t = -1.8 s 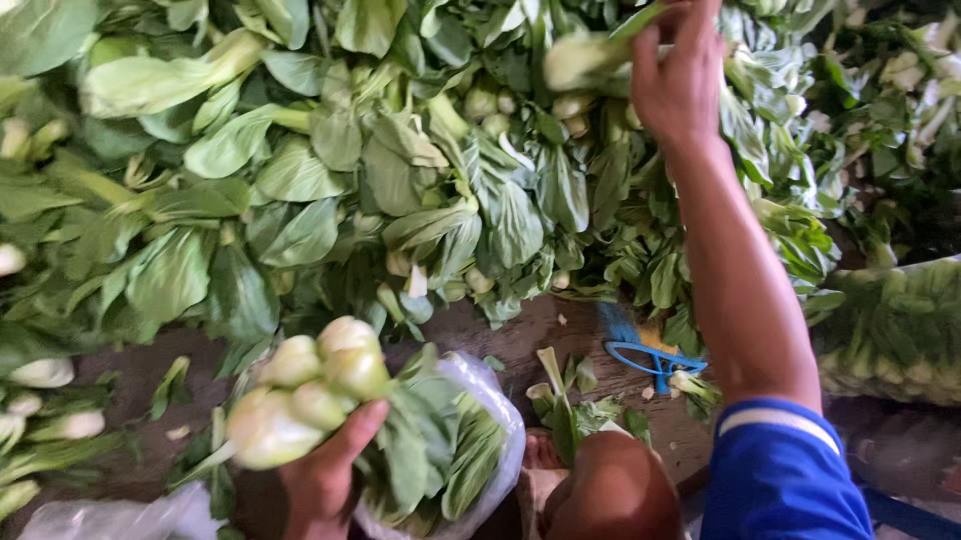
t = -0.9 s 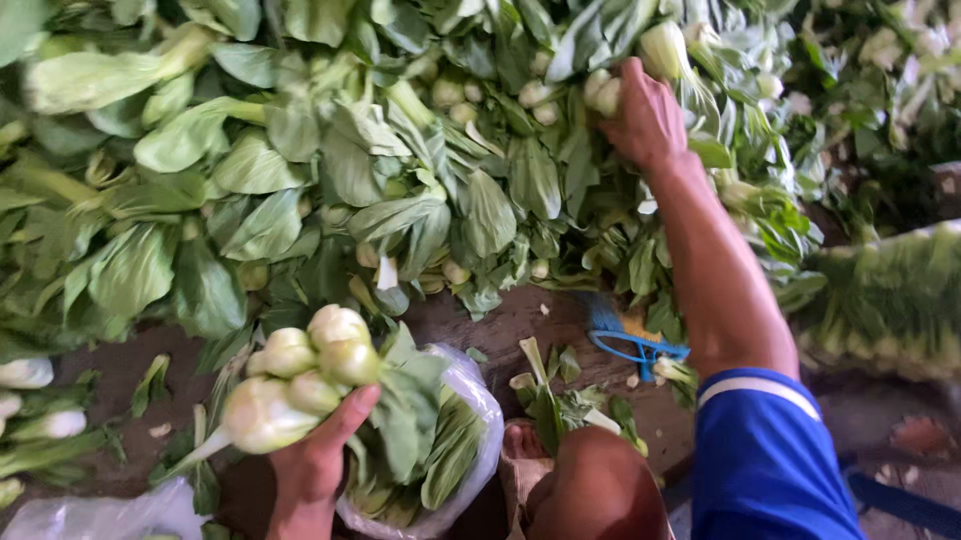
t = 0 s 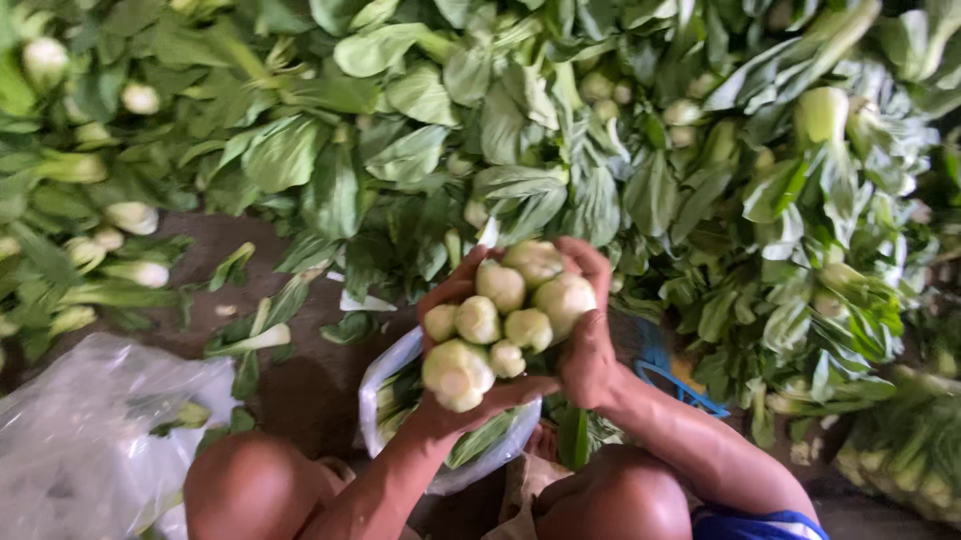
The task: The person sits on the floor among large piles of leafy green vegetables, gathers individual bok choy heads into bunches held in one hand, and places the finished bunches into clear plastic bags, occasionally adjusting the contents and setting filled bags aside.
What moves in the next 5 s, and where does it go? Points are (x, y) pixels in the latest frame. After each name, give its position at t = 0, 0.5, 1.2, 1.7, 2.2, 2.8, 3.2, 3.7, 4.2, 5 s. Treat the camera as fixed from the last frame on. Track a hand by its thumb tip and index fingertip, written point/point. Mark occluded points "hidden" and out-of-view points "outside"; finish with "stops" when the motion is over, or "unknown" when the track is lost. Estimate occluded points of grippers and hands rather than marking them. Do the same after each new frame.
bunch of bok choy: (499, 327) (460, 335) (448, 356) (433, 340) (405, 345) (451, 320) (454, 302) (403, 332) (387, 343) (436, 326)
pair of bok choy heads: hidden hidden (676, 325) (609, 388) (714, 277) (901, 77) (779, 179) outside (793, 145) (848, 213)
left hand: (541, 356)/(519, 305) (485, 358)/(465, 314) (471, 379)/(451, 325) (454, 368)/(442, 324) (423, 374)/(404, 317) (462, 333)/(447, 332) (462, 312)/(452, 301) (421, 356)/(422, 315) (402, 376)/(399, 326) (472, 361)/(451, 312)
right hand: (577, 320)/(568, 241) (796, 117)/(881, 90) (645, 317)/(699, 347) (622, 387)/(616, 377) (902, 62)/(925, 37) (853, 52)/(881, 68) (752, 200)/(806, 182) outside (756, 154)/(783, 146) (829, 187)/(833, 179)

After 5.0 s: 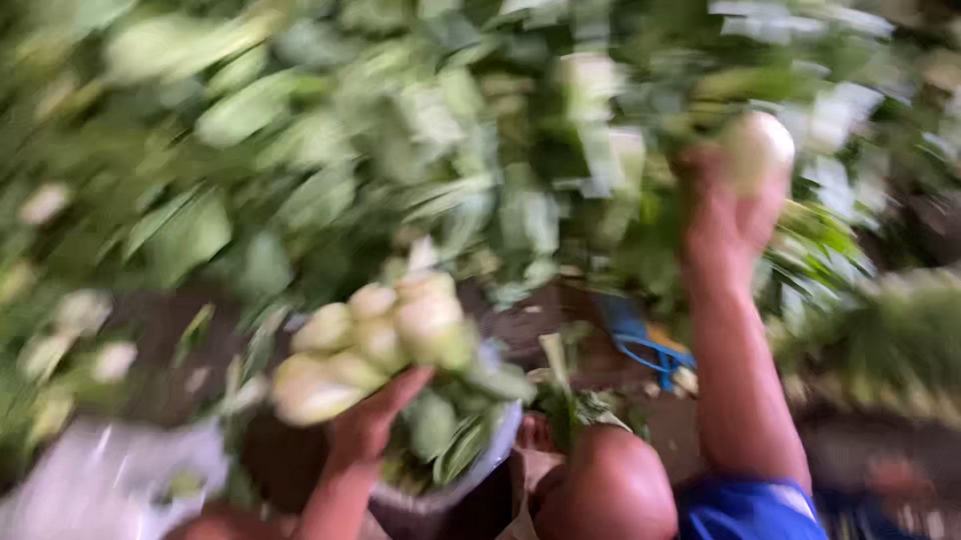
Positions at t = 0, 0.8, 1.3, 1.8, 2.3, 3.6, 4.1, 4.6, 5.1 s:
bunch of bok choy: (383, 353) (452, 379) (385, 412) (337, 457) (287, 485) (333, 421) (348, 412) (410, 404) (387, 415)
clear plastic bag with rolled rim: (447, 435) (447, 435) (394, 412) (367, 404) (335, 419) (363, 426) (364, 431) (412, 407) (381, 431)
left hand: (424, 378)/(396, 336) (428, 474)/(415, 408) (365, 476)/(373, 476) (309, 407)/(312, 394) (277, 414)/(265, 402) (376, 515)/(368, 516) (286, 464)/(283, 455) (396, 438)/(402, 383) (398, 476)/(381, 406)
right hand: (717, 138)/(725, 127) (532, 408)/(512, 311) (457, 425)/(387, 350) (358, 428)/(309, 387) (290, 455)/(256, 430) (409, 482)/(361, 493) (368, 473)/(331, 464) (465, 326)/(495, 318) (518, 305)/(515, 283)

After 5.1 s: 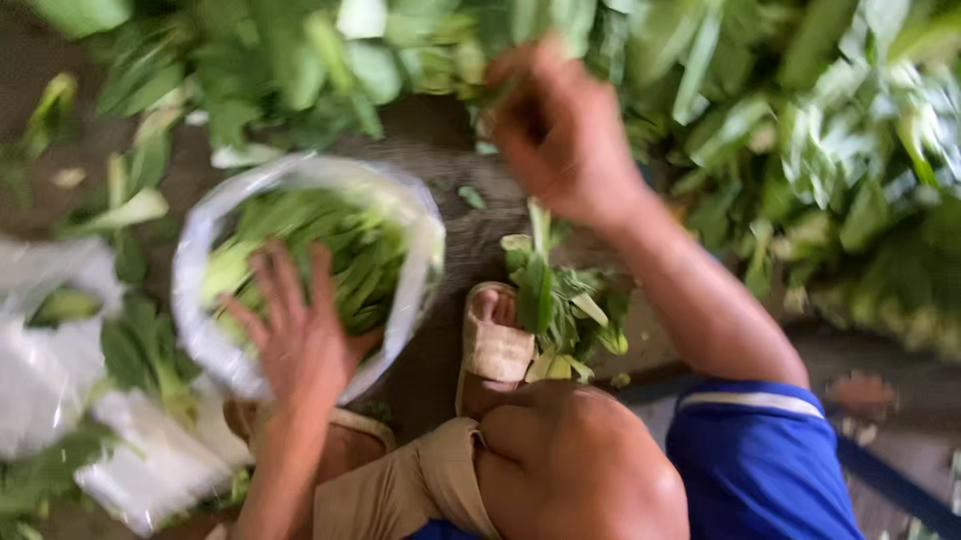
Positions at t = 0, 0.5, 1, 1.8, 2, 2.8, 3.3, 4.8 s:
bunch of bok choy: (315, 255) (336, 278) stops
bunch of bok choy: hidden hidden outside (543, 234) (476, 245) (471, 302) (560, 224) (490, 280)
left hand: (333, 326)/(313, 244) (448, 339)/(413, 289) (462, 296)/(450, 259) (555, 264)/(540, 192) (525, 275)/(518, 226) (493, 346)/(454, 216) (573, 300)/(501, 159) (521, 316)/(481, 218)
right hand: (508, 130)/(509, 93) (552, 347)/(550, 307) outside (590, 273)/(598, 192) outside outside (637, 294)/(646, 125) (704, 258)/(738, 227)

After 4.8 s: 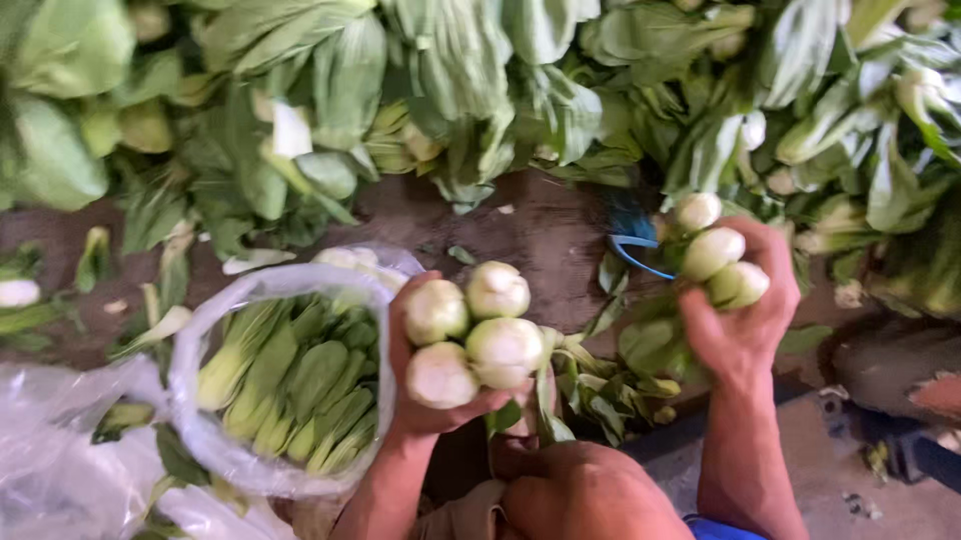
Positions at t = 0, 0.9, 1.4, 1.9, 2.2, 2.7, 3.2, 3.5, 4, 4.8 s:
bunch of bok choy: (468, 337) (393, 407) (346, 393) (346, 388) (324, 365) (381, 346) (279, 373) (156, 396) (398, 335) (380, 315)
clear plastic bag with rolled rim: (288, 375) (288, 375) (288, 375) (288, 375) (288, 375) (288, 375) (288, 375) (321, 347) (310, 336) (290, 336)
small bok choy sprig: hidden (430, 244) (448, 256) hidden hidden hidden hidden hidden hidden hidden
left hand: (507, 371)/(451, 276) (455, 413)/(418, 340) (371, 413)/(328, 349) (338, 410)/(296, 354) (376, 401)/(341, 337) (452, 385)/(422, 312) (330, 432)/(292, 349) (213, 457)/(168, 376) (386, 385)/(350, 298) (361, 284)/(339, 257)
right hand: (705, 273)/(732, 233) (480, 441)/(443, 292) (472, 255)/(472, 234) outside (487, 278)/(477, 183) (463, 328)/(457, 221) (160, 437)/(172, 198) (345, 285)/(346, 231) (376, 229)/(394, 230) (341, 261)/(343, 252)

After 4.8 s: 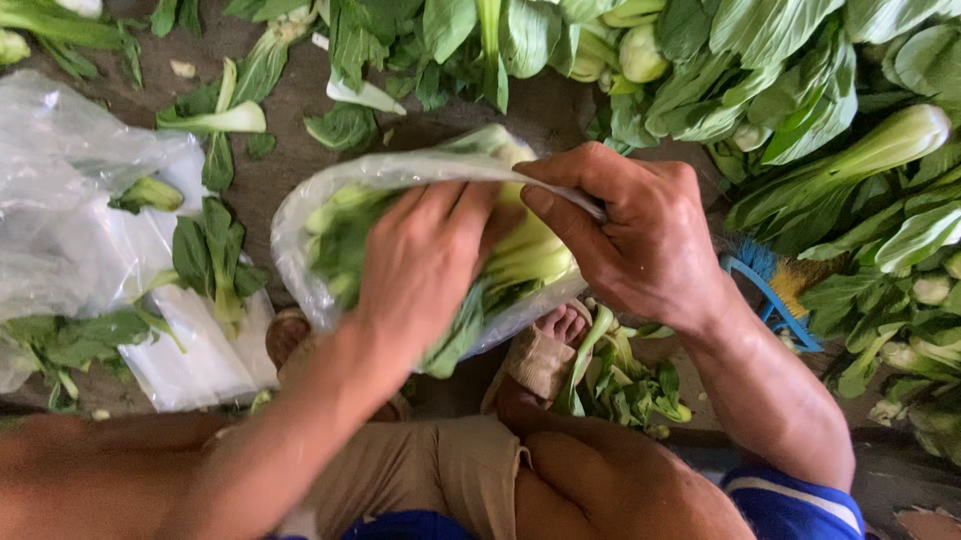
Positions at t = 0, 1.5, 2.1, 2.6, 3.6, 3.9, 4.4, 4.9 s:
bunch of bok choy: (503, 255) (416, 267) (409, 253) stops
bunch of bok choy: hidden hidden (726, 287) (600, 305) (597, 328) (637, 282) (755, 343) (601, 331)
clear plastic bag with rolled rim: (435, 247) (448, 260) (441, 271) stops
left hand: (503, 214)/(495, 174) (545, 277)/(519, 228) (701, 394)/(676, 298) (646, 339)/(634, 275) (650, 363)/(649, 311) (683, 344)/(651, 231) (758, 468)/(699, 222) (576, 463)/(602, 107)
right hand: (533, 195)/(538, 185) (545, 321)/(539, 341) (786, 286)/(859, 247) (866, 301)/(903, 279) outside (844, 424)/(862, 371) (804, 519)/(914, 255) outside

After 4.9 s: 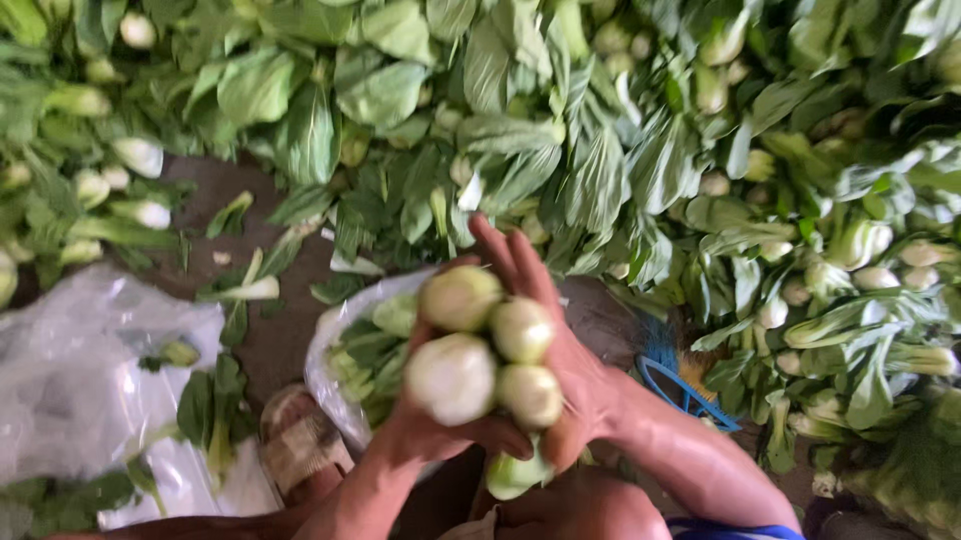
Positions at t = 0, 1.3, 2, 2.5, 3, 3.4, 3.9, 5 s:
bunch of bok choy: (483, 353) (287, 205) (383, 221) (345, 231) (329, 215) (330, 233) (394, 250) (509, 223)
clear plastic bag with rolled rim: (383, 360) (383, 360) (383, 360) (383, 360) (383, 360) (383, 360) (383, 360) (376, 318)
left hand: (477, 407)/(484, 267) (307, 203)/(321, 154) (384, 279)/(376, 207) (363, 285)/(360, 229) (351, 264)/(349, 212) (375, 283)/(372, 236) (410, 313)/(417, 271) (291, 308)/(288, 304)
right hand: (516, 450)/(504, 230) (627, 175)/(655, 155) (407, 237)/(453, 194) (539, 237)/(577, 200) (505, 159)/(531, 102) (629, 118)/(746, 74) (465, 266)/(528, 196) (485, 308)/(543, 196)

